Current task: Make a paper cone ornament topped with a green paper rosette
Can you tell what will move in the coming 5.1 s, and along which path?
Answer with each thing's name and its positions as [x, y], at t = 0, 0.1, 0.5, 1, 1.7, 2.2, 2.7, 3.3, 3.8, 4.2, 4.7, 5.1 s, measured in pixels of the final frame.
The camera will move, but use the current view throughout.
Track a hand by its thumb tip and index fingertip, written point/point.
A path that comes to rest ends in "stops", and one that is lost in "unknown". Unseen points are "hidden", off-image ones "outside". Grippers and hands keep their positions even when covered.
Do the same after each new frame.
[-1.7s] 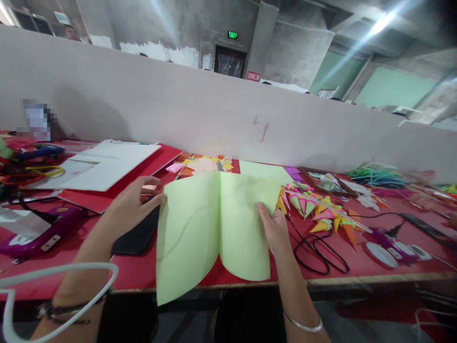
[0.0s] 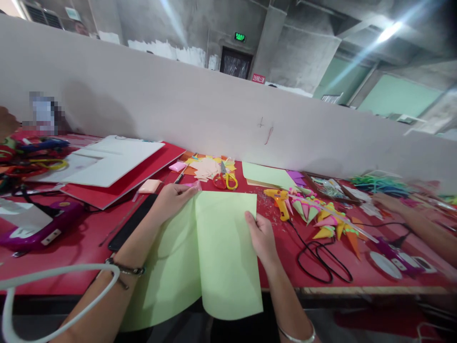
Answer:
light green paper sheet: [228, 253] [229, 254] [237, 242] [244, 236] [236, 236] [238, 232] [235, 220] [242, 227] [257, 217] [257, 218] [259, 215] [242, 223]
light green paper sheet: [168, 265] [169, 265] [180, 248] [190, 238] [167, 240] [172, 240] [170, 219] [166, 223] [163, 203] [205, 189] stops
left hand: [199, 190]/[189, 204] [198, 190]/[189, 203] [181, 191]/[178, 196] [179, 194]/[178, 197] [155, 196]/[147, 209] [165, 209]/[166, 211] [154, 199]/[155, 203] [150, 194]/[152, 202] [158, 188]/[168, 197] [191, 186]/[189, 190] [215, 199]/[223, 211] [214, 217]/[209, 221]
right hand: [247, 213]/[258, 230] [247, 213]/[258, 229] [257, 210]/[259, 224] [265, 209]/[265, 222] [260, 210]/[266, 225] [263, 210]/[260, 218] [257, 210]/[252, 209] [268, 209]/[262, 211] [282, 210]/[278, 206] [283, 212]/[277, 207] [282, 212]/[278, 206] [269, 213]/[267, 207]

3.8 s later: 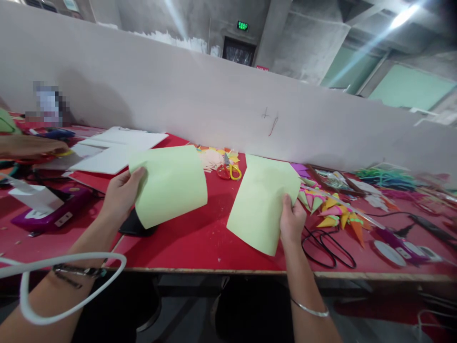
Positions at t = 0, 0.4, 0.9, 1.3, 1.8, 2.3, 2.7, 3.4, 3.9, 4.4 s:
light green paper sheet: [261, 204] [261, 205] [263, 202] [247, 209] [237, 200] [211, 210] [221, 227] [224, 220] [219, 226] [218, 233]
light green paper sheet: [170, 184] [210, 173] stops
left hand: [164, 173]/[173, 182] [195, 172]/[194, 177] [220, 185]/[228, 198] [219, 202]/[214, 206] [210, 197]/[214, 195] [208, 193]/[210, 194] [221, 211]/[226, 211] [220, 239]/[226, 247] [218, 212]/[225, 212] [219, 215]/[225, 214]
right hand: [287, 196]/[283, 193] [288, 197]/[281, 194] [287, 198]/[282, 193] [274, 199]/[272, 194] [260, 203]/[258, 193] [219, 242]/[215, 210] [232, 213]/[230, 205] [233, 212]/[233, 204] [227, 214]/[226, 207] [233, 209]/[228, 206]

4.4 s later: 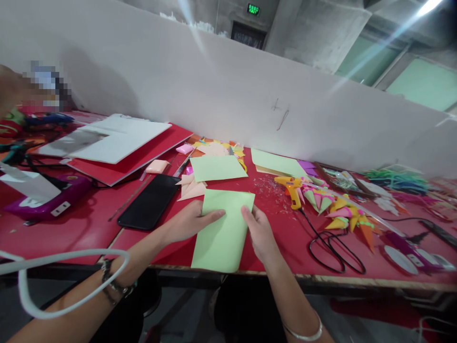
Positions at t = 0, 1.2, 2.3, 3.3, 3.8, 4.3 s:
light green paper sheet: [223, 232] [217, 247] [220, 241] [218, 241] [216, 242] [215, 237]
left hand: [225, 213]/[230, 212] [223, 215]/[226, 220] [222, 218]/[227, 221] [224, 216]/[231, 216] [223, 213]/[229, 216] [218, 207]/[221, 210]
right hand: [240, 208]/[234, 203] [246, 204]/[239, 220] [240, 206]/[235, 217] [237, 208]/[233, 214] [234, 209]/[229, 214] [242, 205]/[241, 220]

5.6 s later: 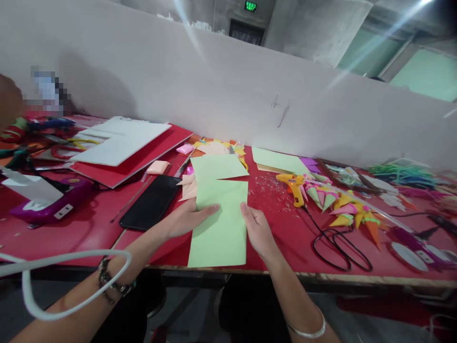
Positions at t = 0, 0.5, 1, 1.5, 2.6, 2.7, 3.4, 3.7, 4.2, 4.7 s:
light green paper sheet: [220, 225] [223, 214] [225, 211] [225, 207] [210, 258] [206, 261] [204, 269] [205, 268] [215, 248] [214, 261]
left hand: [221, 205]/[225, 204] [223, 212]/[229, 212] [224, 220]/[225, 231] [225, 215]/[227, 222] [211, 228]/[209, 230] [210, 226]/[206, 230] [211, 227]/[206, 231] [207, 228]/[203, 233] [181, 201]/[177, 205] [203, 237]/[186, 250]
right hand: [243, 205]/[242, 225] [246, 203]/[248, 221] [245, 203]/[246, 221] [246, 202]/[239, 218] [220, 227]/[215, 232] [217, 227]/[212, 233] [221, 233]/[219, 239] [225, 234]/[222, 239] [237, 224]/[230, 227] [231, 229]/[227, 233]

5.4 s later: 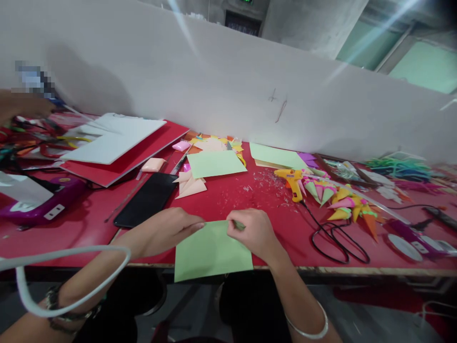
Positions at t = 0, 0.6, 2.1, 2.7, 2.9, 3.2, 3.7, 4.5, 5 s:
light green paper sheet: [213, 251] [208, 245] [211, 242] [222, 255] [219, 250] [206, 239] [205, 243] [216, 236] [218, 232]
left hand: [204, 225]/[190, 239] [196, 221]/[183, 236] [190, 205]/[191, 206] [213, 227]/[200, 236] [210, 223]/[197, 233] [195, 213]/[183, 225] [203, 216]/[202, 217] [187, 205]/[184, 211] [201, 207]/[201, 209]
right hand: [233, 225]/[231, 230] [235, 213]/[232, 214] [238, 209]/[238, 218] [224, 225]/[221, 230] [232, 222]/[229, 226] [250, 213]/[248, 216] [226, 219]/[224, 225] [240, 212]/[242, 226] [243, 208]/[240, 216]

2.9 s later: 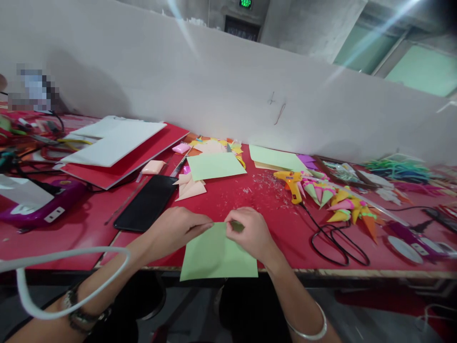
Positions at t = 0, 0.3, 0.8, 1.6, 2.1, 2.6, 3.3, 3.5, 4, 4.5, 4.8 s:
light green paper sheet: [218, 252] [205, 241] [204, 246] [215, 239] [218, 235] [227, 256] [210, 237] [207, 240] [219, 240] [232, 208] [226, 207]
left hand: [210, 225]/[197, 235] [194, 216]/[183, 227] [202, 219]/[202, 219] [187, 207]/[184, 213] [201, 209]/[200, 211] [214, 224]/[199, 236] [193, 211]/[189, 218] [203, 215]/[207, 208] [195, 208]/[196, 215] [202, 202]/[202, 186] [206, 202]/[210, 208]
right hand: [231, 224]/[229, 228] [250, 215]/[248, 218] [225, 221]/[224, 228] [239, 215]/[241, 228] [242, 210]/[239, 218] [224, 225]/[221, 229] [241, 209]/[237, 207] [229, 217]/[225, 223] [239, 212]/[239, 221] [256, 195]/[253, 202] [251, 195]/[247, 201]

